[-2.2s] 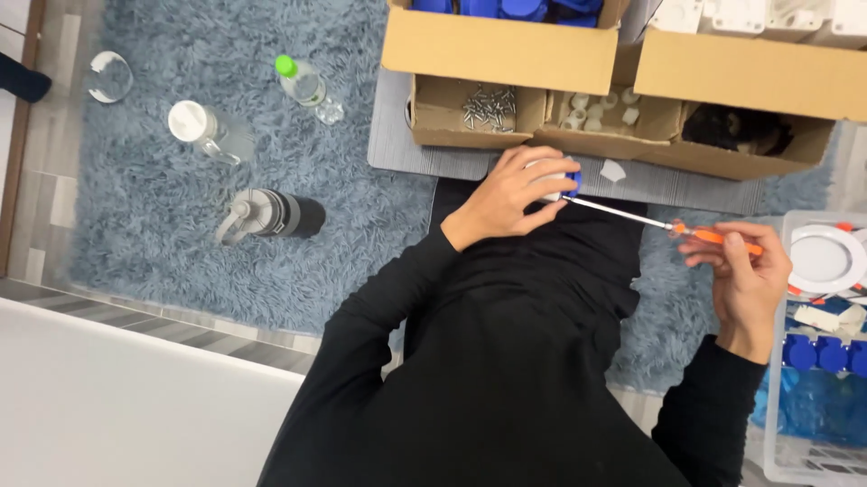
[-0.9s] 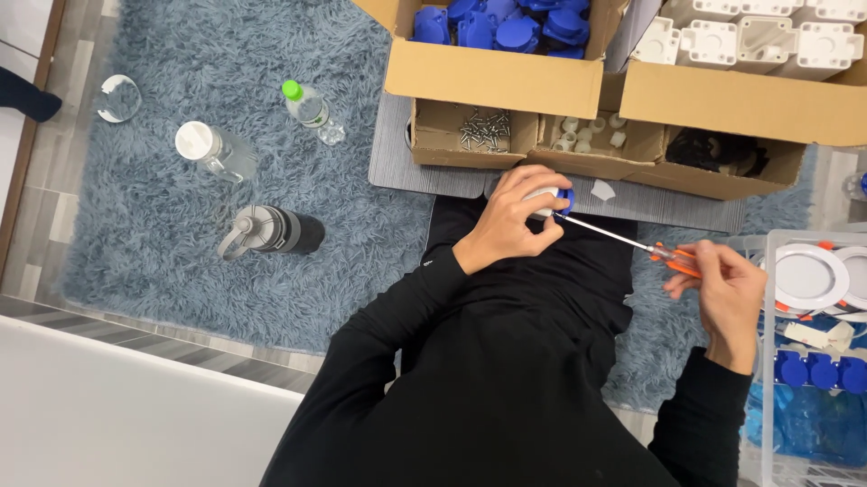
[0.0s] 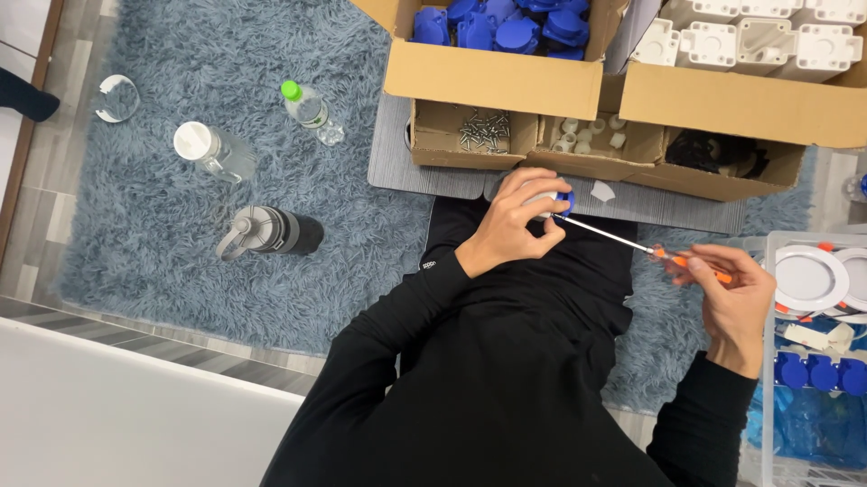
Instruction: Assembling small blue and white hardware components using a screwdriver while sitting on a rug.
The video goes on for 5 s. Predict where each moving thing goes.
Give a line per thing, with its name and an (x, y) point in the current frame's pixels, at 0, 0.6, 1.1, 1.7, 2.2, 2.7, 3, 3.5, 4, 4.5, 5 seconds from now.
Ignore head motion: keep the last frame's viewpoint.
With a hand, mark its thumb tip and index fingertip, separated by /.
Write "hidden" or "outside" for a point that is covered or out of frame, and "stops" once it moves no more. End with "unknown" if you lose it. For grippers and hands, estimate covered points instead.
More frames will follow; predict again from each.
right hand: (691, 263)/(699, 246) (690, 255)/(692, 240) (685, 251)/(674, 244) (690, 250)/(676, 252) (691, 252)/(679, 245) (698, 251)/(685, 246) (684, 268)/(699, 247) (687, 271)/(704, 255) (688, 268)/(699, 254) (693, 266)/(698, 255) (691, 281)/(709, 265)

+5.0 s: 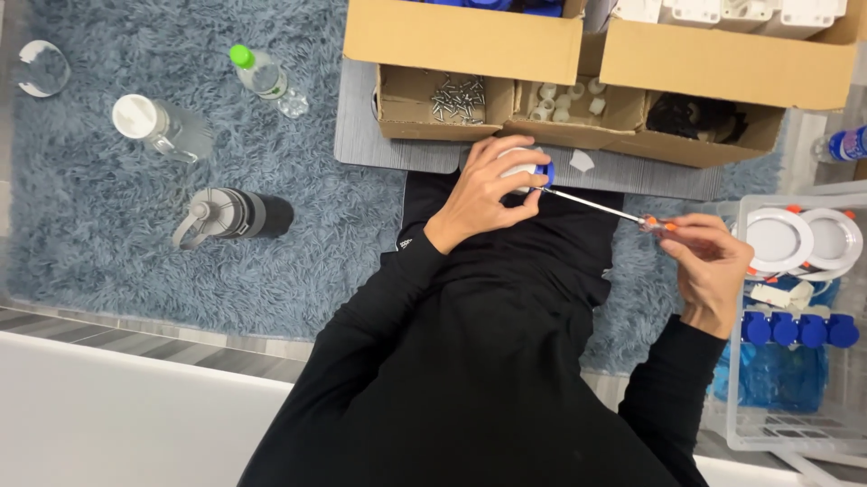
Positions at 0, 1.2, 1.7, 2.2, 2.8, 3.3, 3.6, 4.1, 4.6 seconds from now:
orange-handled screwdriver: (634, 218) (652, 211) (649, 217) (639, 224) (631, 217) (633, 214) (627, 215) (620, 218) (618, 217)
white plastic socket housing: (520, 169) (519, 176) (525, 187) (521, 181) (522, 170) (523, 173) stops
left hand: (535, 191)/(541, 185) (536, 198)/(546, 151) (529, 203)/(548, 161) (536, 204)/(536, 184) (538, 192)/(544, 173) (533, 192)/(543, 174) (529, 195)/(544, 179) (524, 195)/(542, 183) (526, 193)/(537, 184)
right hand: (664, 248)/(682, 233) (695, 241)/(708, 224) (704, 236)/(711, 227) (693, 239)/(698, 231) (688, 231)/(695, 225) (689, 218)/(684, 213) (673, 222)/(667, 219) (672, 218)/(655, 213) (664, 222)/(657, 209)

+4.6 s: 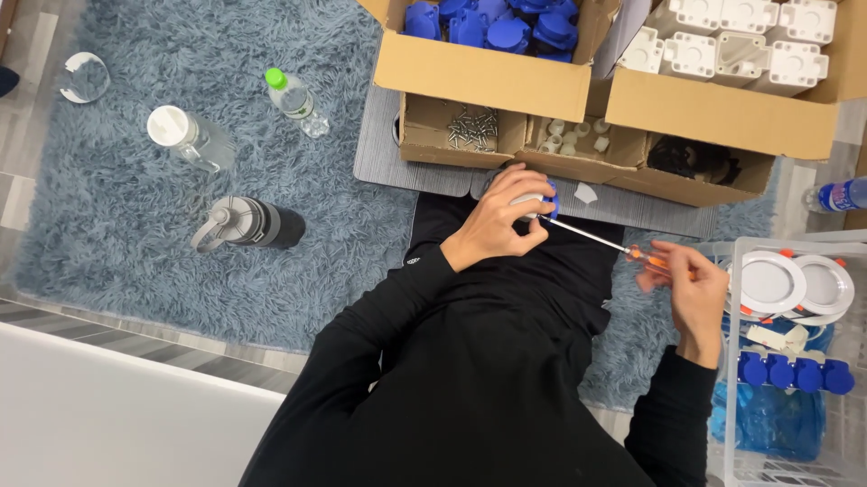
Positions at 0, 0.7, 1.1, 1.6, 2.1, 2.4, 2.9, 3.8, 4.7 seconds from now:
orange-handled screwdriver: (622, 249) (624, 248) (627, 248) (625, 252) (625, 251) (628, 251) (627, 250) (646, 254) (558, 288)
left hand: (535, 220)/(547, 212) (536, 220)/(548, 212) (537, 219)/(549, 211) (536, 221)/(548, 212) (538, 223)/(549, 213) (541, 223)/(550, 213) (536, 222)/(549, 213) (548, 220)/(553, 214) (469, 135)/(458, 143)
right hand: (665, 256)/(659, 243) (677, 250)/(665, 241) (671, 265)/(674, 242) (664, 272)/(676, 250) (668, 261)/(663, 252) (664, 274)/(678, 251) (675, 257)/(667, 245) (687, 275)/(695, 265) (587, 301)/(589, 294)

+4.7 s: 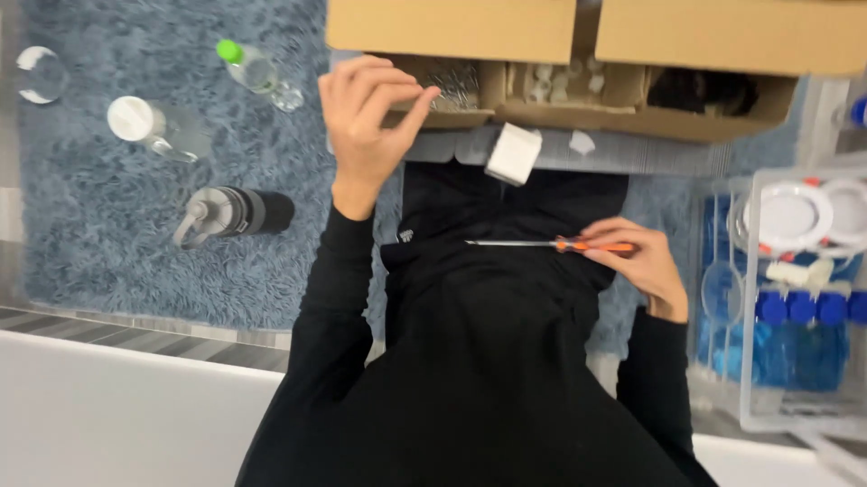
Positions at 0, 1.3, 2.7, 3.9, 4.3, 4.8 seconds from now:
orange-handled screwdriver: (553, 243) (530, 247) (542, 255) stops
blue flip-lid socket with black back: hidden hidden (526, 211) (532, 222) (505, 219) (488, 200)
thin black gasket: hidden hidden hidden (567, 214) (765, 142) hidden
left hand: (435, 84)/(423, 95) (510, 167)/(505, 166) (532, 240)/(539, 195) (540, 248)/(530, 204) (510, 247)/(504, 202) (461, 191)/(493, 170)
right hand: (587, 252)/(589, 244) (539, 247)/(536, 242) (549, 214)/(545, 195) (573, 218)/(570, 212) (779, 145)/(788, 137) (580, 245)/(576, 234)

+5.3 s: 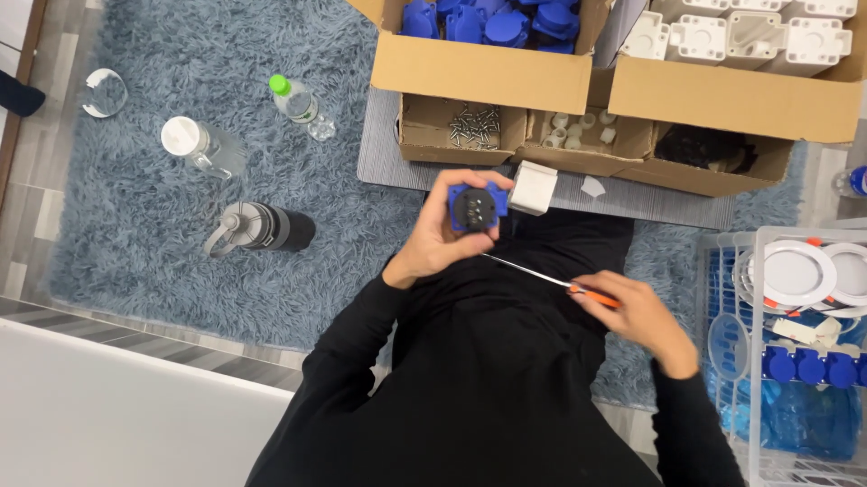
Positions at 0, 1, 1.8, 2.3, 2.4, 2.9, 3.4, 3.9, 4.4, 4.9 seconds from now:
orange-handled screwdriver: (559, 283) (606, 236) (609, 235) (594, 242) (592, 240) (591, 235) (590, 235) (585, 238) stops
blue flip-lid socket with black back: (475, 208) (484, 186) (493, 188) (490, 193) (489, 191) (484, 185) stops
left hand: (487, 231)/(480, 180) (498, 205)/(498, 161) (509, 201)/(511, 170) (504, 208)/(509, 180) (503, 206)/(507, 179) (503, 201)/(502, 172) (499, 198)/(503, 167) (497, 199)/(504, 170) (493, 194)/(504, 161) (491, 199)/(505, 169)
right hand: (580, 299)/(576, 285) (637, 267)/(654, 243) (639, 261)/(656, 241) (614, 273)/(623, 241) (615, 266)/(624, 238) (613, 258)/(624, 232) (614, 257)/(626, 231) (603, 258)/(615, 234) (611, 252)/(621, 236) (605, 258)/(613, 237)

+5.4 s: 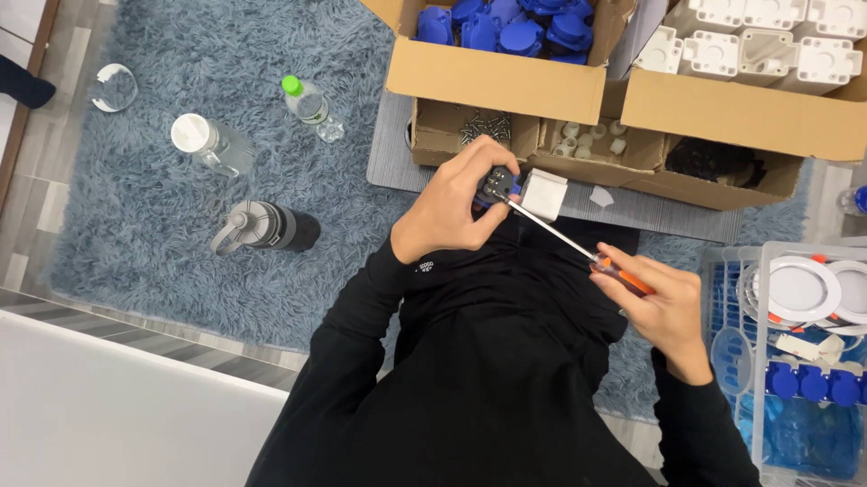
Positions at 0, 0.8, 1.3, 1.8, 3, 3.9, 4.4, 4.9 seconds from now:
orange-handled screwdriver: (581, 249) (522, 285) (529, 260) stops
blue flip-lid socket with black back: (496, 187) (487, 202) (538, 241) (541, 262) (547, 255) (552, 241) (561, 242) (567, 251)
left hand: (510, 194)/(520, 171) (522, 229)/(506, 186) (539, 233)/(559, 221) (527, 220)/(559, 232) (540, 250)/(573, 236) (555, 273)/(570, 220) (560, 280)/(569, 209) (562, 282)/(569, 223)
right hand: (596, 273)/(601, 250) (542, 300)/(538, 281) (539, 270)/(574, 223) (523, 283)/(551, 233) (525, 266)/(567, 232) (539, 281)/(588, 231) (582, 249)/(595, 231) (580, 261)/(593, 231)

